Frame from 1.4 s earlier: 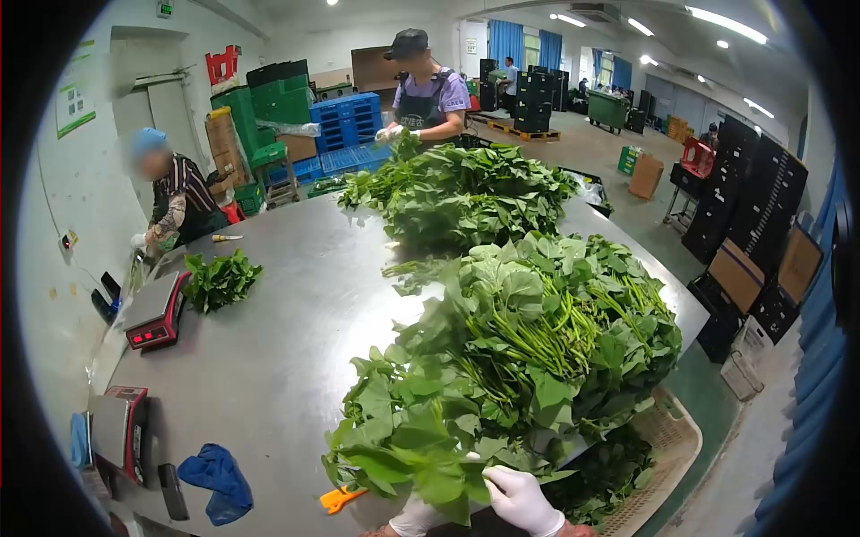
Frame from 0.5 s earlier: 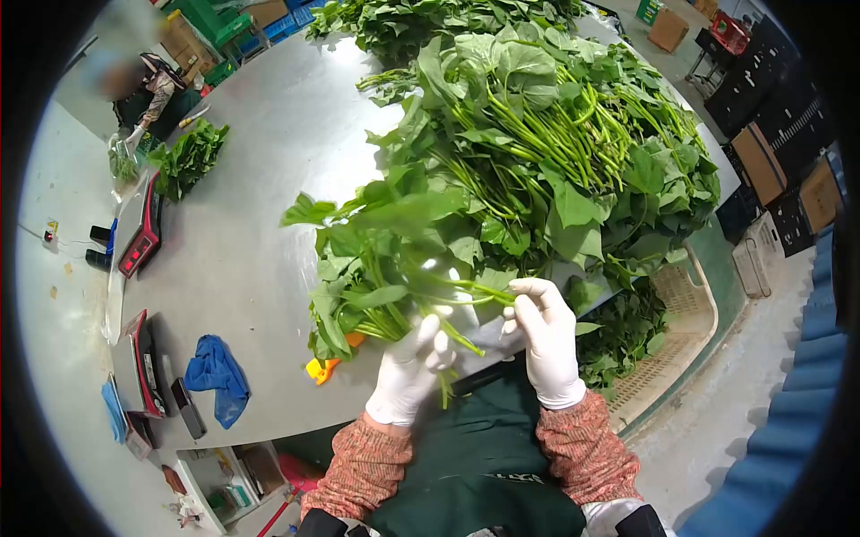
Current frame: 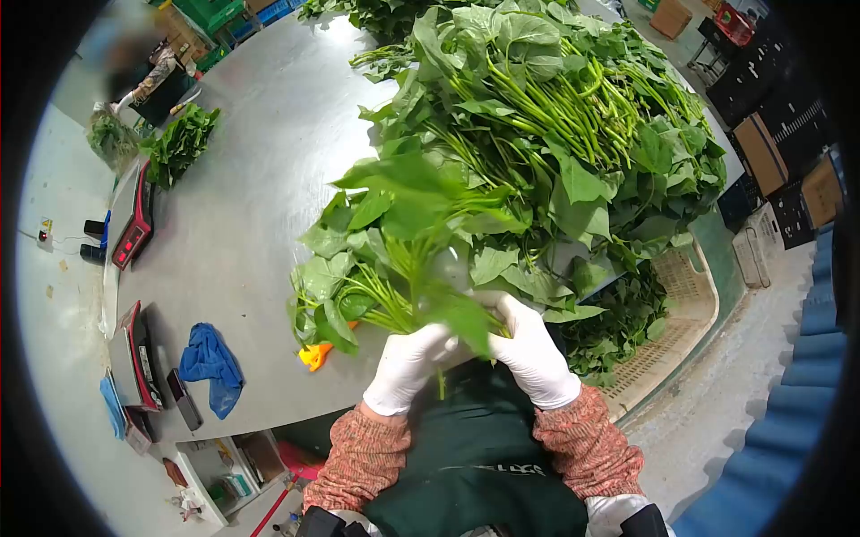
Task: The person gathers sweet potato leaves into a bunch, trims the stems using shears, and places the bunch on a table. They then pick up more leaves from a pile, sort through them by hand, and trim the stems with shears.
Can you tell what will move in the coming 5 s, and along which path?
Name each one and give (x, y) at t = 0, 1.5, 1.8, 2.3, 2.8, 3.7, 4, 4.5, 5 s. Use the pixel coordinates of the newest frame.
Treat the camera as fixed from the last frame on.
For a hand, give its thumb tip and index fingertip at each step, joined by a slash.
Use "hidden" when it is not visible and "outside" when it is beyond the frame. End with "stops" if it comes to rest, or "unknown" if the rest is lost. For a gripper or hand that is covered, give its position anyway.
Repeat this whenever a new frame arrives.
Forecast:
bunch of sweet potato leaves: (376, 275) (358, 270) (281, 275) (229, 301) (309, 286) (342, 273) (335, 275) (339, 301) (293, 278)
sweet potato sprig with long stalks: (443, 242) (413, 237) (400, 252) (395, 231) (424, 205) (376, 254) hidden hidden hidden
left hand: (444, 313)/(447, 314) (416, 329)/(431, 315) (350, 317)/(356, 305) (272, 312)/(284, 290) (371, 296)/(377, 293) (417, 300)/(427, 299) (427, 312)/(434, 309) (446, 320)/(448, 312) (377, 291)/(390, 298)
right hand: (471, 332)/(470, 300) (450, 355)/(453, 367) (472, 330)/(493, 345) (463, 303)/(470, 294) (453, 316)/(452, 299) (489, 312)/(497, 264) (442, 324)/(447, 312) (463, 322)/(470, 317) (574, 286)/(566, 283)

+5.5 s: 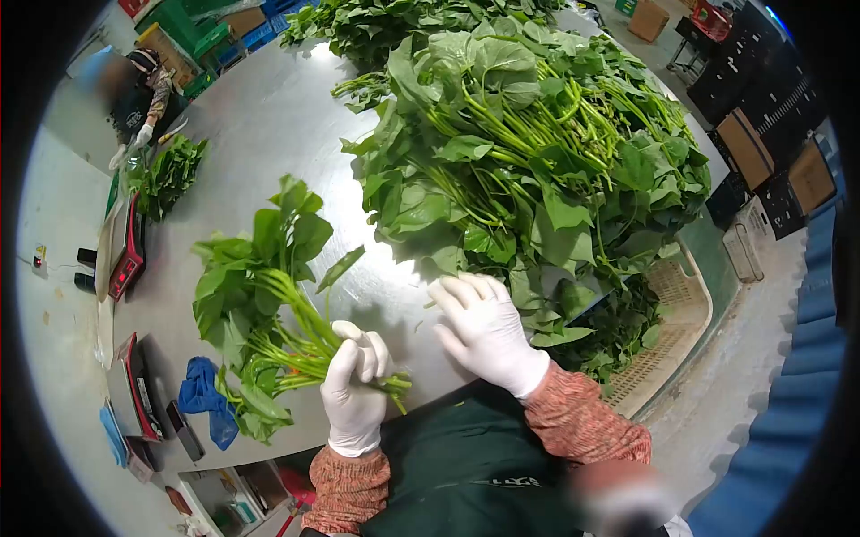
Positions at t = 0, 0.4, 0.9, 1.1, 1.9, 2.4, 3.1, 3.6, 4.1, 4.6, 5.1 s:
bunch of sweet potato leaves: (275, 315) (291, 308) (191, 324) (222, 334) (238, 343) (283, 337) (264, 330) (336, 319) (354, 313) (363, 326) (325, 327)
leafy sweet potato sprig: hidden hidden (540, 300) (507, 311) (386, 321) (366, 300) (315, 304) hidden hidden hidden hidden
left hand: (351, 342)/(359, 333) (370, 324)/(374, 312) (308, 391)/(308, 288) (289, 379)/(301, 321) (300, 360)/(316, 358) (371, 352)/(380, 340) (327, 325)/(344, 324) (392, 341)/(412, 337) (395, 333)/(419, 325) (429, 340)/(446, 329) (392, 331)/(410, 326)
right hand: (457, 317)/(447, 290) (599, 347)/(602, 334) (563, 265)/(563, 255) (561, 281)/(560, 271) (457, 311)/(440, 335) (401, 380)/(400, 367) (591, 340)/(595, 338) (457, 390)/(465, 364) (456, 371)/(465, 350) (450, 366)/(461, 358) (475, 367)/(487, 357)

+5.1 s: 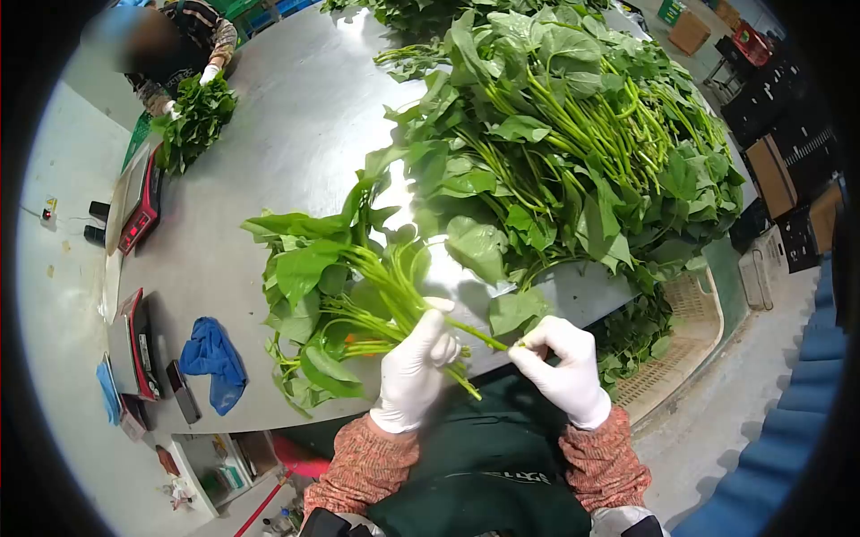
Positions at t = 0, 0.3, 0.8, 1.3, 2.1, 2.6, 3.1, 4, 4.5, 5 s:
bunch of sweet potato leaves: (356, 298) (361, 300) (387, 290) (317, 287) (344, 307) (349, 301) (327, 315) (300, 307) (368, 285) (354, 280)
leafy sweet potato sprig: hidden hidden hidden hidden (559, 96) (592, 93) (385, 266) (337, 281) hidden hidden
left hand: (430, 309)/(448, 306) (443, 318)/(463, 303) (469, 363)/(477, 337) (377, 304)/(397, 344) (408, 325)/(419, 365) (417, 316)/(426, 353) (436, 311)/(442, 306) (391, 304)/(405, 304) (429, 315)/(451, 314) (446, 324)/(463, 339)
right hand: (509, 355)/(522, 346) (482, 356)/(481, 342) (480, 337)/(475, 308) (596, 224)/(587, 198) (618, 147)/(629, 150) (614, 202)/(605, 172) (480, 322)/(468, 303) (531, 324)/(537, 329) (570, 350)/(571, 328) (590, 308)/(585, 334)

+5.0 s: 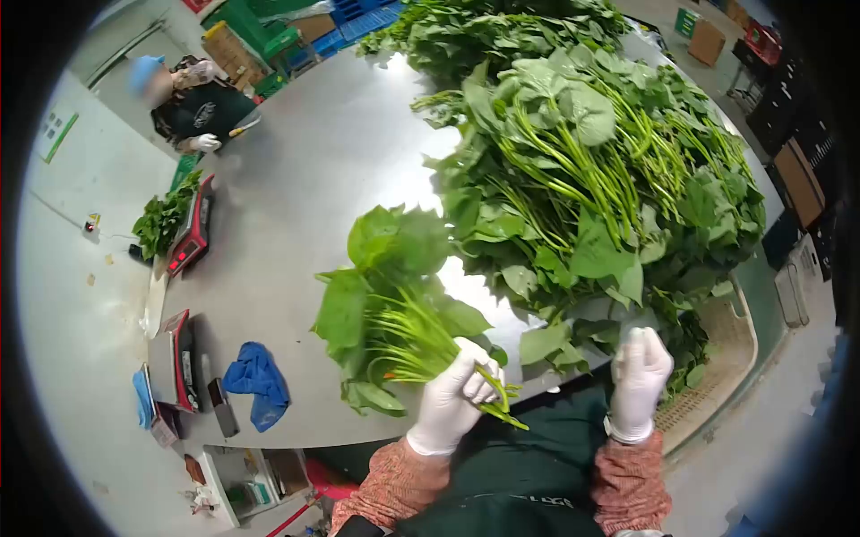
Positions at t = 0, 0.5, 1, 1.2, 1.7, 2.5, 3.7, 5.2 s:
bunch of sweet potato leaves: (396, 315) (397, 326) (448, 335) (470, 354) (447, 348) (421, 364) (366, 332) (384, 313)
sweet potato sprig with broad leaves: hidden hidden hidden hidden hidden (578, 129) (522, 196) (379, 289)
left hand: (475, 355)/(490, 368) (472, 358)/(490, 365) (512, 390)/(530, 400) (535, 410)/(550, 420) (530, 391)/(542, 398) (528, 397)/(543, 385) (456, 341)/(465, 336) (464, 339)/(469, 337)
right hand: (606, 339)/(603, 364) (507, 415)/(523, 407) (532, 331)/(535, 302) (542, 285)/(541, 270) (685, 289)/(688, 295) (511, 406)/(495, 380) (534, 324)/(542, 309) (734, 357)/(678, 418)

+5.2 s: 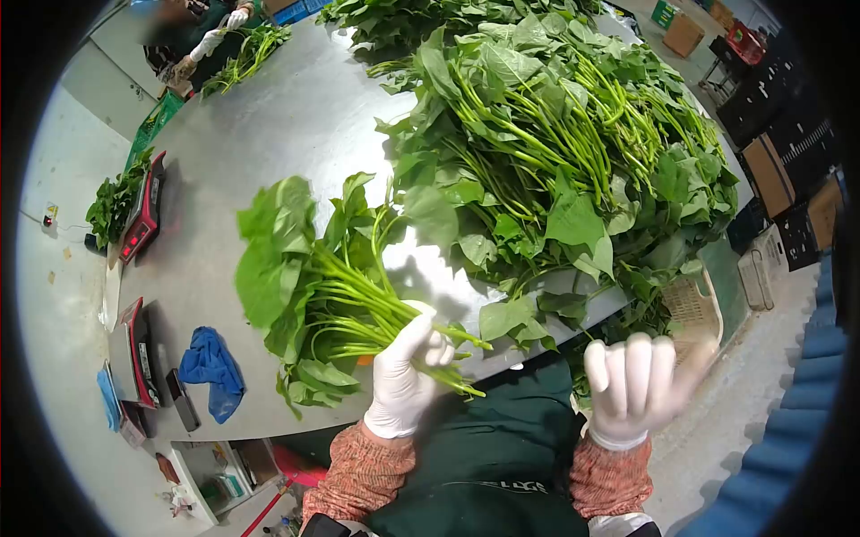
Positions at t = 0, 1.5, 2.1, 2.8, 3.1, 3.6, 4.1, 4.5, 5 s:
bunch of sweet potato leaves: (329, 289) (387, 302) (325, 305) (354, 287) (351, 284) (331, 278) (332, 284) (304, 285) (308, 306)
leafy sweet potato sprig: hidden hidden (574, 65) (388, 225) (384, 232) hidden hidden hidden hidden
left hand: (418, 316)/(423, 313) (458, 376)/(466, 378) (404, 320)/(407, 357) (437, 308)/(445, 311) (439, 312)/(440, 314) (417, 313)/(416, 324) (430, 343)/(427, 357) (398, 324)/(398, 342) (389, 350)/(398, 337)
right hand: (719, 338)/(660, 402) (478, 367)/(460, 336) (638, 159)/(642, 154) (503, 355)/(506, 350) (623, 324)/(592, 258) (571, 333)/(559, 319) (440, 315)/(431, 282) (675, 297)/(698, 261) (442, 389)/(438, 371)

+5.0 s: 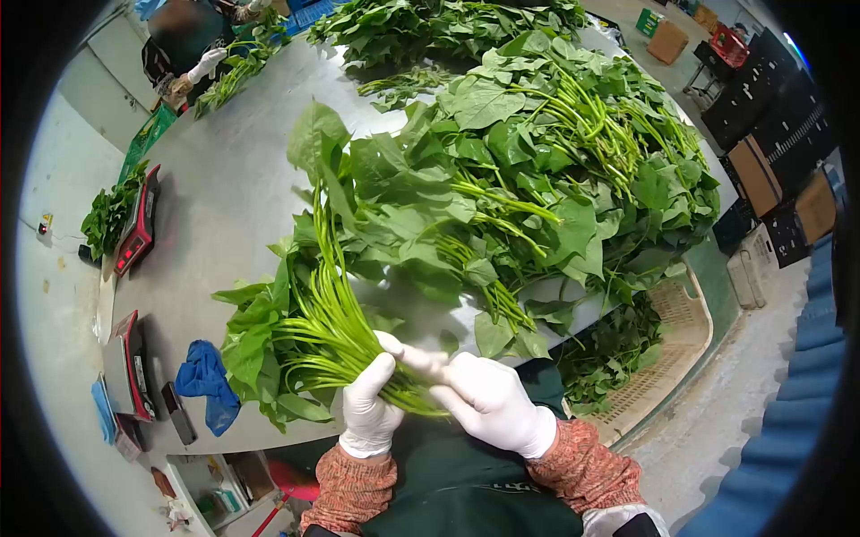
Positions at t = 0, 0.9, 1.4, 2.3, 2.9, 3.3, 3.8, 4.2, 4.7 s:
bunch of sweet potato leaves: (309, 315) (263, 312) (332, 316) (318, 320) (192, 349) (267, 316) (318, 313) (346, 305) (373, 314)
leafy sweet potato sprig: (464, 191) (442, 197) (371, 259) hidden hidden hidden hidden hidden hidden
leafy sweet potato sprig: hidden hidden hidden hidden (442, 229) (440, 216) (405, 235) (394, 256) hidden
left hand: (387, 356)/(395, 344) (329, 336)/(331, 336) (401, 337)/(408, 316) (402, 349)/(403, 339) (344, 366)/(329, 352) (317, 323)/(330, 331) (384, 329)/(392, 328) (409, 335)/(410, 335) (442, 353)/(443, 347)
right hand: (437, 392)/(433, 375) (554, 206)/(550, 199) (455, 344)/(455, 332) (524, 337)/(528, 338) (510, 251)/(514, 233) (529, 254)/(519, 244) (472, 335)/(467, 334) (534, 323)/(524, 314) (451, 345)/(453, 336)

